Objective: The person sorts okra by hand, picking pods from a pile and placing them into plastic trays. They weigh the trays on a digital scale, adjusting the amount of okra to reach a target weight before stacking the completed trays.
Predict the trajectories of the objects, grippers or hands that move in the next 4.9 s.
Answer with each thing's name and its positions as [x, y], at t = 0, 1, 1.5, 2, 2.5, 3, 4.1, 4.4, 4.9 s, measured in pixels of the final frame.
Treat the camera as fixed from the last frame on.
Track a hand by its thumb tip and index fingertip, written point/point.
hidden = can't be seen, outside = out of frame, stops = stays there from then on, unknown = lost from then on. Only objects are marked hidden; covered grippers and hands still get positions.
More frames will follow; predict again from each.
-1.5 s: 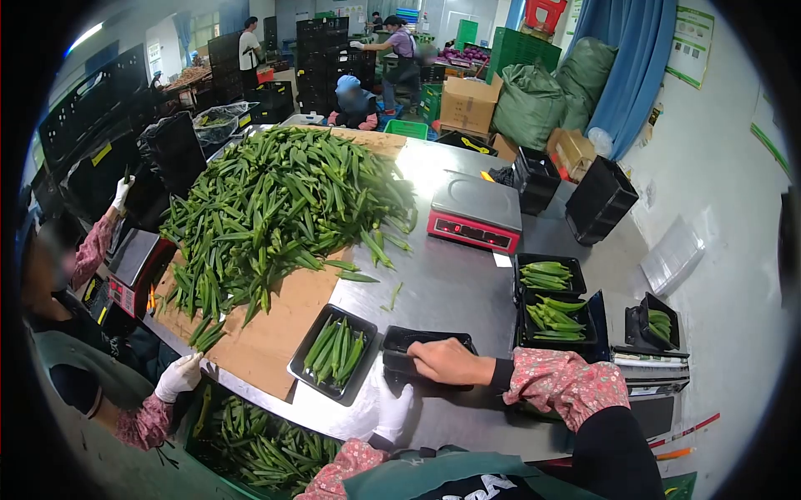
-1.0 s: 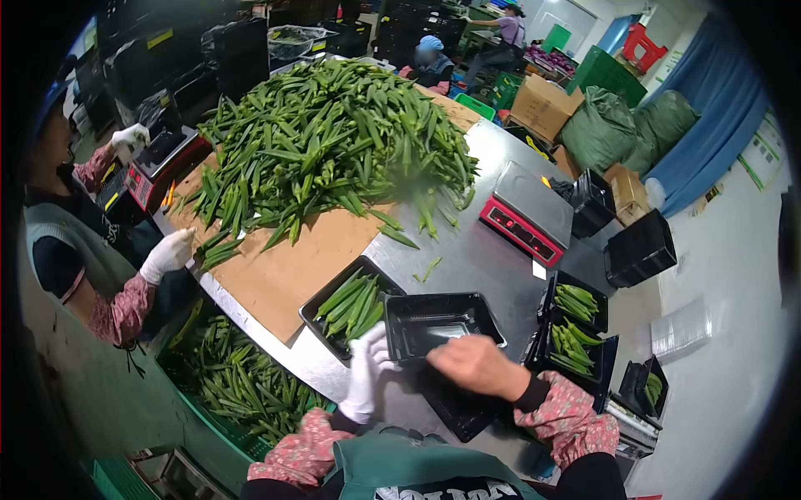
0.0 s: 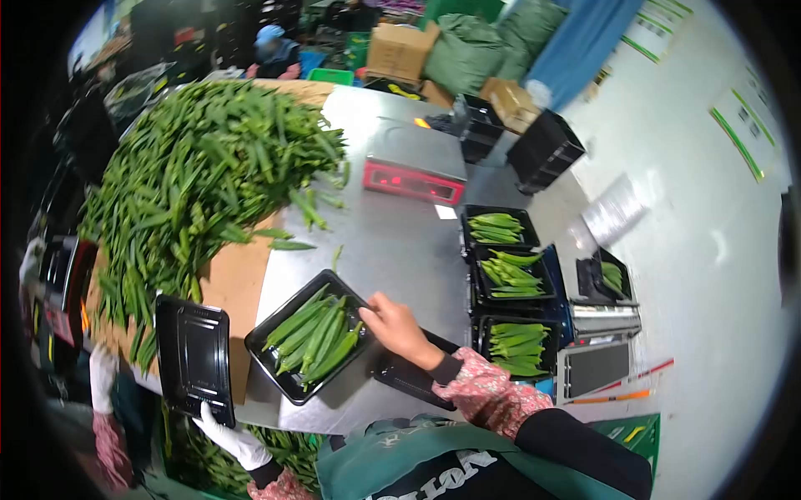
black plastic tray: [194, 359] [283, 346] [306, 340] [307, 342] [307, 341] [289, 343] [310, 346] [322, 341] [327, 343]
black tray filled with okra: [313, 335] [517, 269] [510, 267] stops
handful of okra pods: hidden hidden hidden hidden [194, 195] hidden [182, 218] [232, 250] [307, 309]
left hand: [201, 403]/[189, 393] [260, 387]/[246, 376] [285, 364]/[261, 350] [292, 377]/[276, 364] [295, 377]/[280, 366] [279, 377]/[270, 369] [288, 375]/[284, 373] [298, 374]/[288, 369] [302, 376]/[291, 370]
right hand: [363, 310]/[370, 306] [557, 270]/[566, 267] [393, 267]/[389, 251] [164, 216]/[155, 206] [207, 201]/[213, 187] [163, 198]/[172, 178] [189, 241]/[184, 216] [229, 261]/[218, 249] [308, 325]/[287, 309]

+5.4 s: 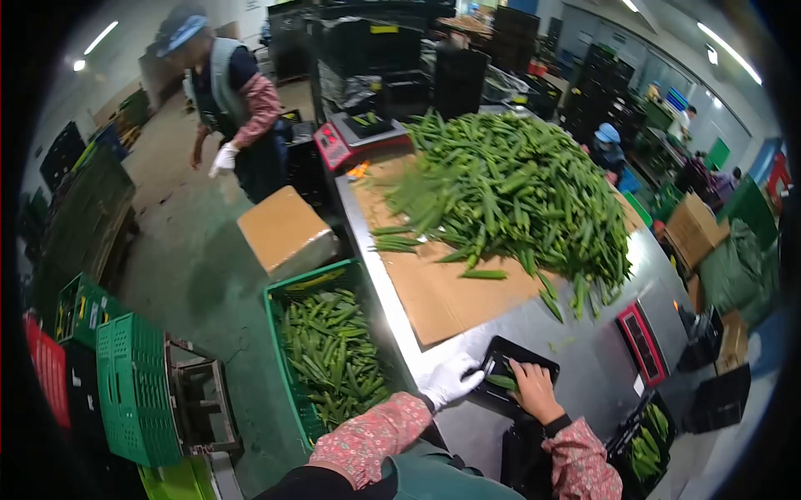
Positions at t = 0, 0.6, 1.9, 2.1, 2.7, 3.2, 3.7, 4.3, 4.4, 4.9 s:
black plastic tray: [517, 377] [507, 381] [511, 380] [510, 379] [508, 380] [514, 374] [513, 370] stops
handful of okra pods: hidden hidden hidden hidden hidden hidden hidden [512, 196] [525, 175] [501, 187]
left hand: [481, 375]/[477, 368] [479, 375]/[475, 370] [479, 374]/[474, 369] [479, 374]/[473, 369] [478, 373]/[474, 372] [475, 364]/[476, 362] stops
right hand: [511, 392]/[514, 361] [529, 377]/[528, 369] [516, 387]/[519, 379] [514, 387]/[517, 377] [512, 384]/[515, 375] [528, 315]/[529, 312] [498, 192]/[505, 193] [508, 206]/[511, 203] [520, 191]/[529, 180] [513, 194]/[516, 183]

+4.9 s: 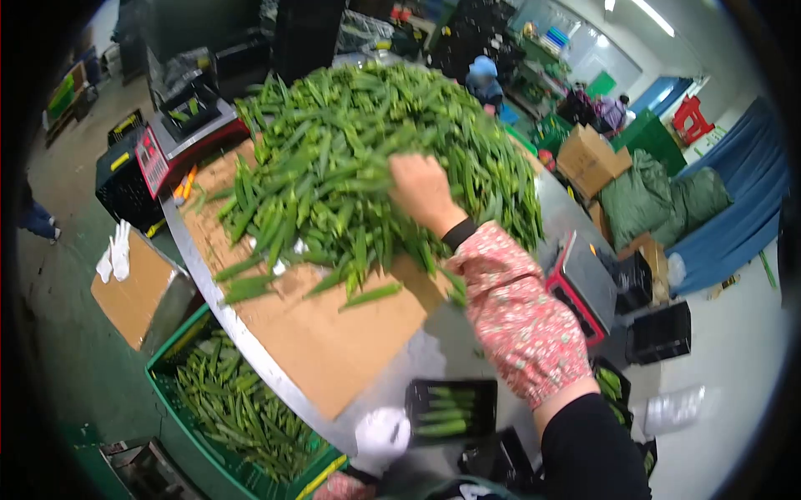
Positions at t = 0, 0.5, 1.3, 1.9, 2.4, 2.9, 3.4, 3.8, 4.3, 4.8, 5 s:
handful of okra pods: [374, 179] [447, 407] [451, 414] hidden hidden hidden hidden hidden hidden hidden hidden
handful of okra pods: hidden hidden hidden [396, 272] [406, 255] [368, 241] [454, 390] [447, 435] [509, 406] [486, 416] [480, 415]
single okra pod: hidden hidden hidden hidden hidden hidden hidden hidden [449, 427] [352, 454] hidden
left hand: [402, 420]/[403, 418] [402, 420]/[400, 419] [407, 422]/[403, 422] [408, 422]/[404, 422] [409, 422]/[404, 423] [409, 421]/[404, 423] [397, 412]/[395, 410] [408, 427]/[411, 414] [422, 435]/[421, 412] [323, 449]/[312, 426] [254, 444]/[239, 423]
right hand: [392, 184]/[396, 169] [458, 418]/[461, 396] [459, 372]/[462, 369] [390, 277]/[399, 266] [387, 262]/[392, 263] [356, 261]/[358, 255] [451, 409]/[444, 396] [461, 438]/[457, 427] [501, 410]/[495, 401] [486, 423]/[475, 404] [481, 425]/[471, 405]

